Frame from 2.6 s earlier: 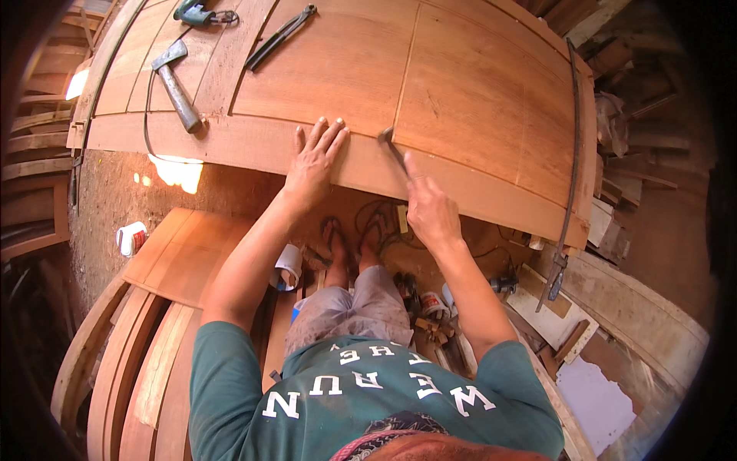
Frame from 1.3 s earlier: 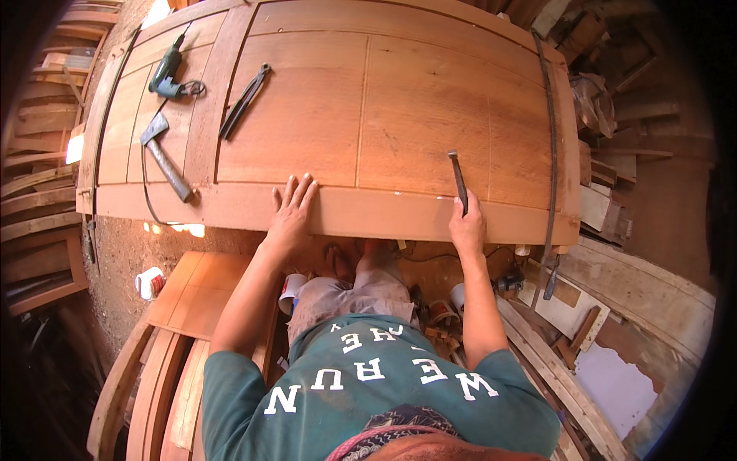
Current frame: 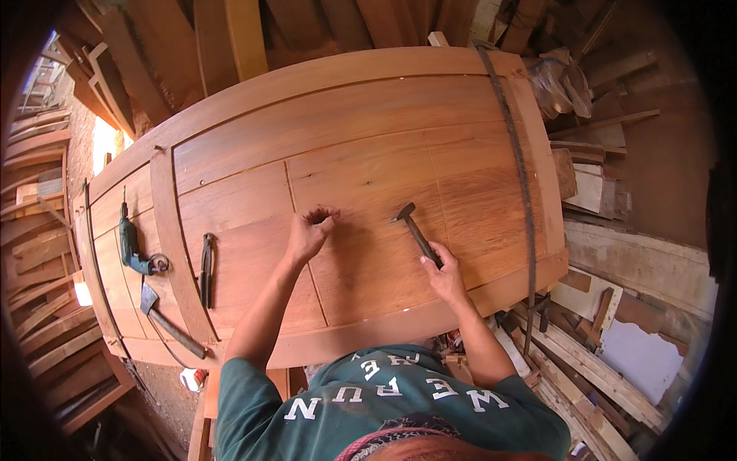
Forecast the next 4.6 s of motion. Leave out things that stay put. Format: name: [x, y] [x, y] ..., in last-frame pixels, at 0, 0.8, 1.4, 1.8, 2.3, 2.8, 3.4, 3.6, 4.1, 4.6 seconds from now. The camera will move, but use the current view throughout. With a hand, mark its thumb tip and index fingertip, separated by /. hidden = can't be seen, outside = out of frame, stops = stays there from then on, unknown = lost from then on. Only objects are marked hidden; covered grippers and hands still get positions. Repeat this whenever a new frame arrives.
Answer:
hammer with dark handle: [421, 241] [467, 186] [462, 161] [456, 131] [431, 98] [413, 80] [417, 74] [414, 77] [410, 83] [416, 81]
left hand: [332, 217]/[335, 215] [380, 75]/[380, 70] [389, 74]/[387, 68] [389, 75]/[382, 68] [390, 77]/[384, 70] [390, 77]/[384, 71] [373, 88]/[377, 79] stops
right hand: [423, 258]/[427, 243] [464, 196]/[467, 187] [461, 172]/[463, 163] [451, 140]/[453, 133] [435, 112]/[437, 97] [423, 104]/[420, 78] [423, 101]/[421, 74] [423, 104]/[419, 79] [422, 107]/[417, 82] [425, 105]/[423, 78]

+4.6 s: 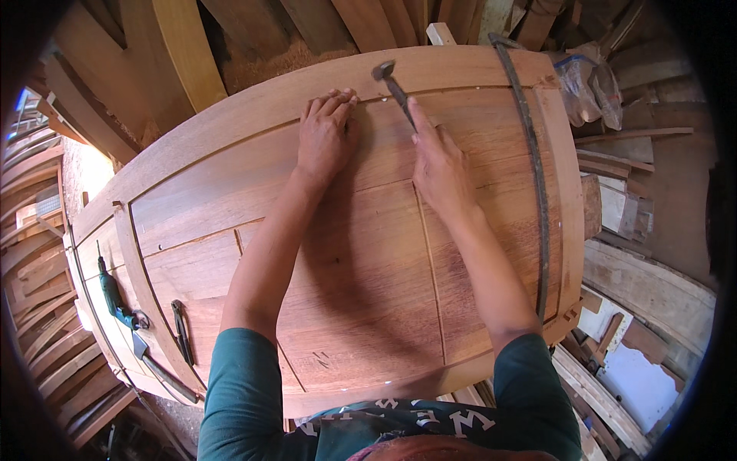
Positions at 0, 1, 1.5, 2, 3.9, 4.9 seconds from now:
hammer with dark handle: [405, 106] [452, 186] [450, 186] [438, 217] [312, 209] [215, 166]
left hand: [349, 121]/[355, 98] [308, 357]/[303, 351] [320, 347]/[317, 345] [278, 352]/[280, 349] [210, 149]/[196, 146] [211, 153]/[199, 148]
right hand: [419, 142]/[415, 102] [455, 204]/[463, 177] [454, 205]/[461, 180] [432, 238]/[447, 210] [315, 229]/[322, 198] [241, 187]/[221, 160]

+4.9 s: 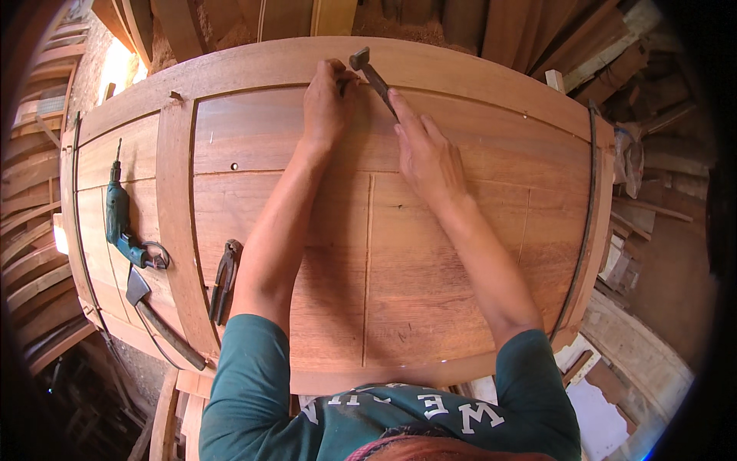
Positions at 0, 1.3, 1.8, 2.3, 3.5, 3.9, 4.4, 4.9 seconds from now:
hammer with dark handle: [386, 97] [382, 96] [423, 153] [437, 239] stops
black metal pincers: [225, 280] [225, 280] [225, 280] [241, 280] [369, 50] stops
left hand: [351, 81]/[341, 69] [340, 106]/[341, 80] [318, 148]/[321, 119] [247, 272]/[234, 262] [352, 34]/[359, 21] [355, 36]/[361, 25] [353, 35]/[362, 23] [353, 32]/outside
right hand: [402, 131]/[393, 94] [396, 133]/[394, 95] [429, 178]/[430, 140] [354, 287]/[337, 262] [394, 46]/[369, 17] [390, 40]/[369, 6] [386, 41]/[367, 7] [382, 30]/outside

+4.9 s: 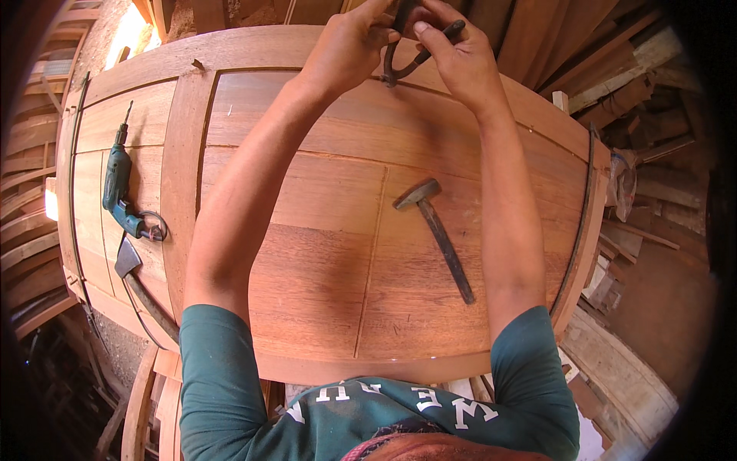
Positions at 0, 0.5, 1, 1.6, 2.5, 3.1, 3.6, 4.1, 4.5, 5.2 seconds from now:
black metal pincers: [407, 48] [403, 49] [404, 46] [400, 44] [406, 42] [547, 90] [571, 125] [572, 129] [572, 128] [447, 144]
left hand: [392, 31]/outside [390, 33]/[399, 7] [386, 35]/outside [406, 63]/[413, 36] [427, 55]/[418, 53] [543, 87]/[551, 79] [552, 104]/[550, 97] [553, 112]/[551, 105] [548, 108]/[549, 101] [575, 119]/[566, 112]
right hand: [420, 33]/outside [415, 37]/outside [404, 20]/[397, 8] outside/[403, 19] outside/[422, 13] [575, 60]/[566, 29] [591, 132]/[596, 93] [584, 114]/[581, 86] [581, 94]/[574, 90] [602, 68]/[581, 90]

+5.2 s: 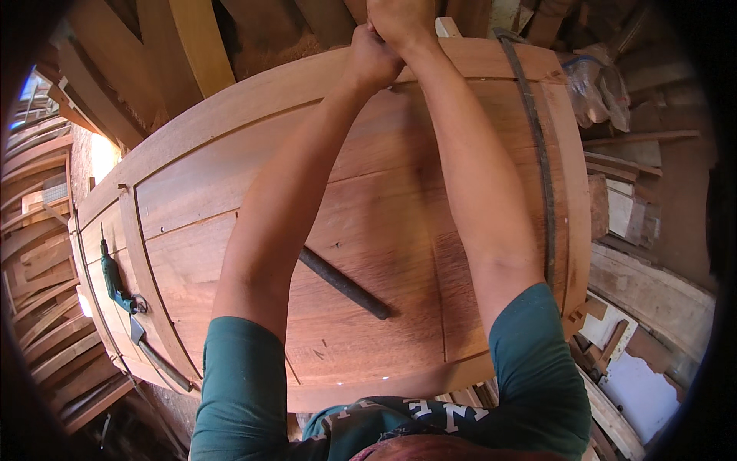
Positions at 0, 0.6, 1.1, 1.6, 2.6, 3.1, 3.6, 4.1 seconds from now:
hammer with dark handle: [328, 272] [309, 253] [432, 145] [422, 109] [420, 103] [421, 92] [421, 96] [422, 106]
black metal pincers: [255, 172] [205, 236] [208, 291] stops
left hand: [421, 38]/[410, 38] [215, 243]/[203, 239] [307, 268]/[274, 244] unknown
right hand: outside/[374, 2] [337, 284]/[342, 265] [431, 168]/[431, 167] [432, 141]/[431, 107] [431, 133]/[432, 99] [433, 129]/[432, 94] [435, 130]/[433, 94] [435, 135]/[433, 99]

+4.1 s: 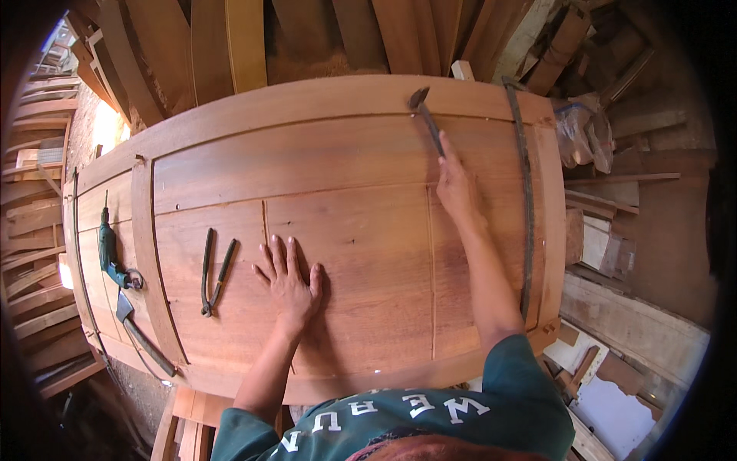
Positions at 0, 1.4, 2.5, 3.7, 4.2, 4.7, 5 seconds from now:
hammer with dark handle: [435, 135] [269, 143] [268, 135] [390, 326] stops
right hand: [441, 160]/[443, 130] [299, 163]/[286, 136] [297, 165]/[285, 138] unknown

